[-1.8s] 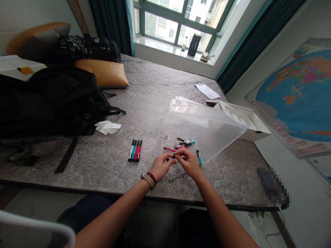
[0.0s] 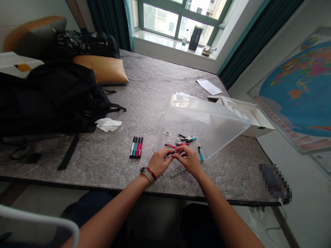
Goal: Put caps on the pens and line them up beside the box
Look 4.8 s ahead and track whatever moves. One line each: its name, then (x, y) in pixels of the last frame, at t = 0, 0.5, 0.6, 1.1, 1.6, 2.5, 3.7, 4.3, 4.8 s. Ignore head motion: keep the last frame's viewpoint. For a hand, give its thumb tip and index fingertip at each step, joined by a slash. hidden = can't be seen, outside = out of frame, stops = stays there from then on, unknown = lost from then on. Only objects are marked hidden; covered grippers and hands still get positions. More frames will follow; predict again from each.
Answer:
black pen section: (169, 155) (173, 160) (173, 160) (172, 161) (172, 161) (171, 160) (175, 161) stops
left hand: (174, 156)/(176, 153) (176, 163)/(177, 161) (175, 163)/(177, 161) (174, 163)/(175, 161) (174, 162)/(175, 161) (174, 162)/(174, 160) (177, 162)/(178, 161) (176, 163)/(177, 160) (174, 163)/(176, 161)
right hand: (174, 155)/(175, 151) (193, 146)/(191, 142) (192, 145)/(191, 141) (193, 145)/(192, 139) (193, 144)/(192, 139) (192, 142)/(189, 137) (166, 137)/(164, 135) (170, 134)/(169, 133) (170, 136)/(170, 136)

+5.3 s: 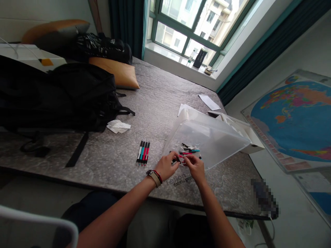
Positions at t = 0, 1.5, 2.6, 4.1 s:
right hand: (186, 157)/(185, 157) (188, 162)/(186, 160) (189, 161)/(184, 170) (185, 160)/(182, 164)

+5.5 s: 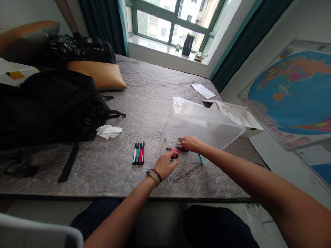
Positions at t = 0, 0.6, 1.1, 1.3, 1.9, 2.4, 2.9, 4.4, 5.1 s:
black pen section: (174, 157) (173, 156) (174, 159) (175, 160) (174, 159) (174, 159) (175, 160) (172, 153) (169, 149)
left hand: (176, 160)/(180, 156) (176, 158)/(180, 154) (177, 161)/(180, 158) (178, 161)/(181, 159) (177, 161)/(181, 158) (178, 160)/(181, 157) (179, 161)/(183, 159) (178, 157)/(178, 154) (175, 150)/(176, 148)
right hand: (183, 146)/(183, 147) (184, 139)/(184, 139) (191, 155)/(191, 154) (187, 158)/(187, 157) (184, 159)/(183, 157) (182, 159)/(182, 154) (183, 157)/(181, 157) (178, 160)/(175, 154) (181, 155)/(181, 152)

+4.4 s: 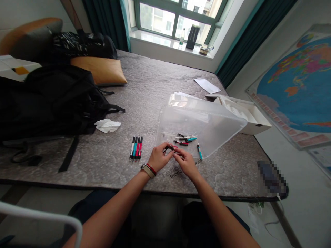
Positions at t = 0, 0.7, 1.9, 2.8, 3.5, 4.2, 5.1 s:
white pen barrel: hidden hidden (171, 155) (180, 152) (178, 149) (177, 150) (177, 154)
black pen grip: hidden (178, 146) (176, 167) (189, 157) (186, 153) (183, 155) (181, 160)
left hand: (173, 151)/(175, 148) (170, 145)/(172, 142) (169, 141)/(171, 146) (176, 146)/(179, 143) (173, 143)/(175, 142) (174, 144)/(174, 144) (177, 149)/(172, 150)
right hand: (174, 154)/(172, 149) (178, 150)/(177, 147) (177, 172)/(176, 169) (194, 157)/(188, 162) (190, 155)/(188, 155) (184, 158)/(186, 157) (179, 161)/(179, 159)

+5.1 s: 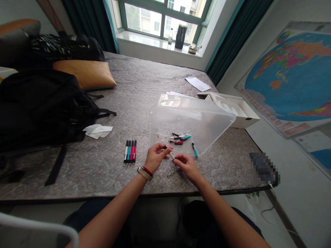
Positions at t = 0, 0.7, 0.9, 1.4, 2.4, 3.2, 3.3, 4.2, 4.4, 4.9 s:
black pen section: (164, 147) (158, 141) (161, 144) (171, 150) (167, 150) (167, 150) (168, 150) (170, 150) (169, 150) (171, 149)
white pen barrel: (171, 154) (167, 147) (178, 163) hidden hidden hidden hidden hidden hidden hidden
black pen grip: (175, 160) (182, 159) (182, 153) (180, 151) (177, 146) stops
left hand: (171, 149)/(167, 150) (164, 143)/(166, 143) (177, 155)/(179, 155) (177, 159)/(179, 158) (174, 160)/(175, 156) (174, 161)/(176, 156) (174, 161)/(176, 155) (175, 161)/(178, 156) stops
right hand: (174, 161)/(174, 159) (182, 154)/(183, 154) (184, 149)/(186, 149) (182, 138)/(181, 138) (184, 139)/(183, 139) (182, 138)/(182, 139) (182, 139)/(182, 140) (183, 138)/(182, 139) (184, 136)/(183, 135) (190, 142)/(187, 140)

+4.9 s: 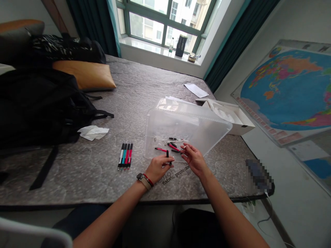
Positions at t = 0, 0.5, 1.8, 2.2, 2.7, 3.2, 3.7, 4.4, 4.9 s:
right hand: (186, 147)/(184, 145) (186, 151)/(184, 150) (182, 151)/(180, 149) (180, 154)/(177, 152) (183, 145)/(182, 143) (176, 143)/(175, 144) (179, 142)/(178, 143) (180, 157)/(176, 156) (183, 151)/(181, 145)

